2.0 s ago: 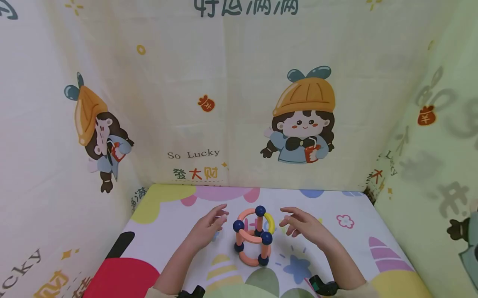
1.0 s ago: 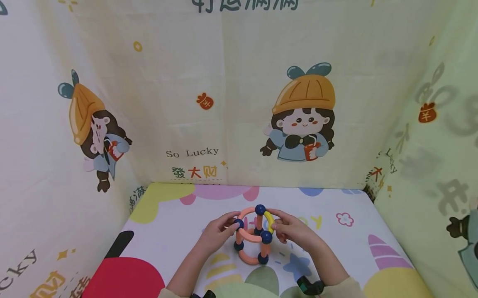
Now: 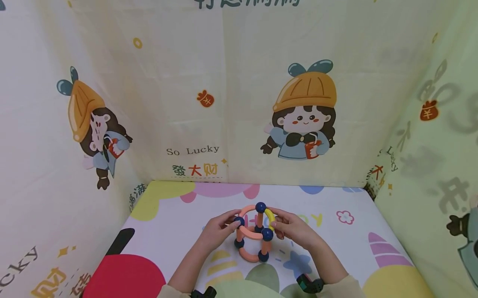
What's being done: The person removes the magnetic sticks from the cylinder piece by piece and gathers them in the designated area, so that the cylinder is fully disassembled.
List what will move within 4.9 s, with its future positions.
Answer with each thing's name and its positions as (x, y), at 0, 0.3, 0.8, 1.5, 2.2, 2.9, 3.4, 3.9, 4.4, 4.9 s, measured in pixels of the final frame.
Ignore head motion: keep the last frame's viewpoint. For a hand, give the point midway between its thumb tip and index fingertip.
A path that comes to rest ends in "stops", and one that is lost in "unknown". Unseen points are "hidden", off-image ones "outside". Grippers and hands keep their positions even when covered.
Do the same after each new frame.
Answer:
left hand: (240, 219) (240, 219) (240, 219) (239, 218) (233, 231) (241, 243) (242, 245) (242, 245) (241, 242) (241, 237)
right hand: (268, 218) (268, 218) (268, 219) (269, 223) (270, 231) (263, 230) (262, 229) (262, 229) (263, 230) (265, 232)

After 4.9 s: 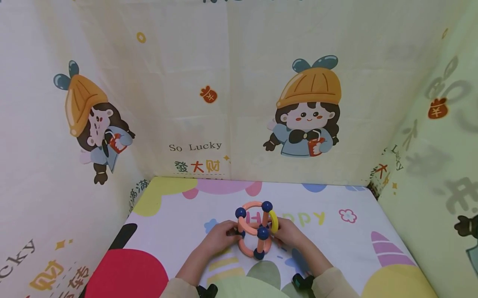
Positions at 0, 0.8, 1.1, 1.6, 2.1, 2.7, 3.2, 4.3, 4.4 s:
yellow curved magnetic stick: (275, 221) (272, 225) (271, 226) stops
left hand: (242, 235) (241, 230) (241, 228) (241, 226) (234, 217) (238, 217) (248, 228) unknown
right hand: (267, 230) (267, 233) (266, 235) (265, 236) (269, 233) (275, 223) (271, 227) stops

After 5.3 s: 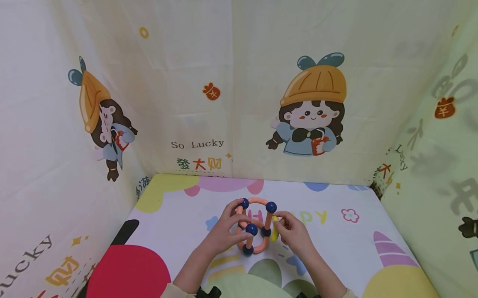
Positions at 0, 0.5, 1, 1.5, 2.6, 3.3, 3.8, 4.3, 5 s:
yellow curved magnetic stick: (276, 229) (282, 225) (295, 221) (298, 221) (296, 221) (295, 221) hidden hidden hidden
left hand: (252, 231) (251, 231) (251, 231) (251, 230) (251, 230) (252, 229) (251, 229) (251, 230) (247, 217)
right hand: (274, 222) (281, 217) (296, 214) (305, 217) (305, 221) (304, 217) (282, 205) (271, 208) (270, 209)

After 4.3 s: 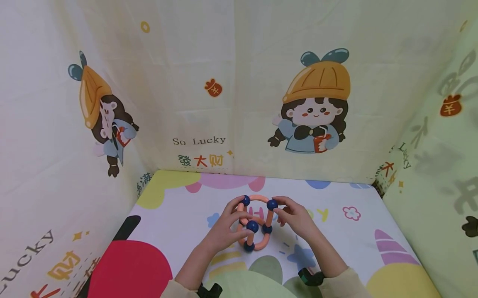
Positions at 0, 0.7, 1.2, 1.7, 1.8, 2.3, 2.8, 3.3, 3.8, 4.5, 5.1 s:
left hand: (253, 227) (249, 215) (254, 194) (260, 200) stops

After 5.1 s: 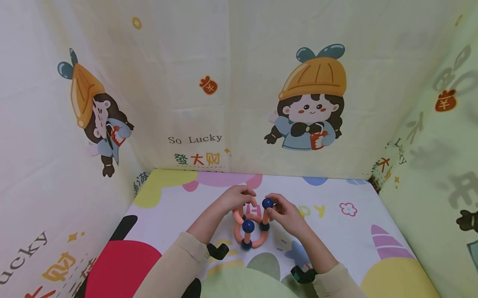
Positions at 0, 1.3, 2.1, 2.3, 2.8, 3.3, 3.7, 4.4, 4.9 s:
dark blue magnetic ball: (267, 203) (267, 203) (268, 202) (270, 201) (272, 200) (296, 202) (303, 205) stops
left hand: (255, 200) (236, 206) (240, 198) stops
right hand: (266, 205) (265, 204) (267, 204) (268, 201) (271, 200) (295, 203) (304, 206) (303, 206) (307, 203)

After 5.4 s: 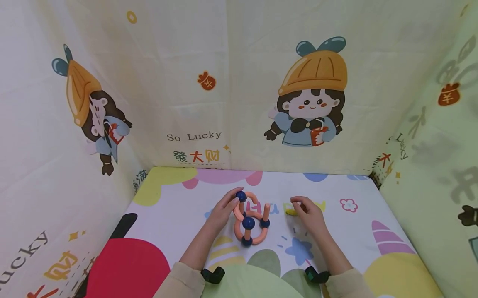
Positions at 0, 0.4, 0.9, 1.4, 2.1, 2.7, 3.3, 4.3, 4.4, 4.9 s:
pink straight magnetic stick: (267, 212) (267, 212) (267, 212) (266, 214) (267, 213) (271, 212) (289, 217) (297, 219) stops
left hand: (240, 194) (240, 195) (240, 194) (240, 194) (240, 194) (240, 194) (240, 193) (241, 206) stops
right hand: (293, 203) (274, 209) (268, 211) (265, 212) (266, 213) (270, 214) (290, 219) (302, 222) (302, 222) (300, 217)

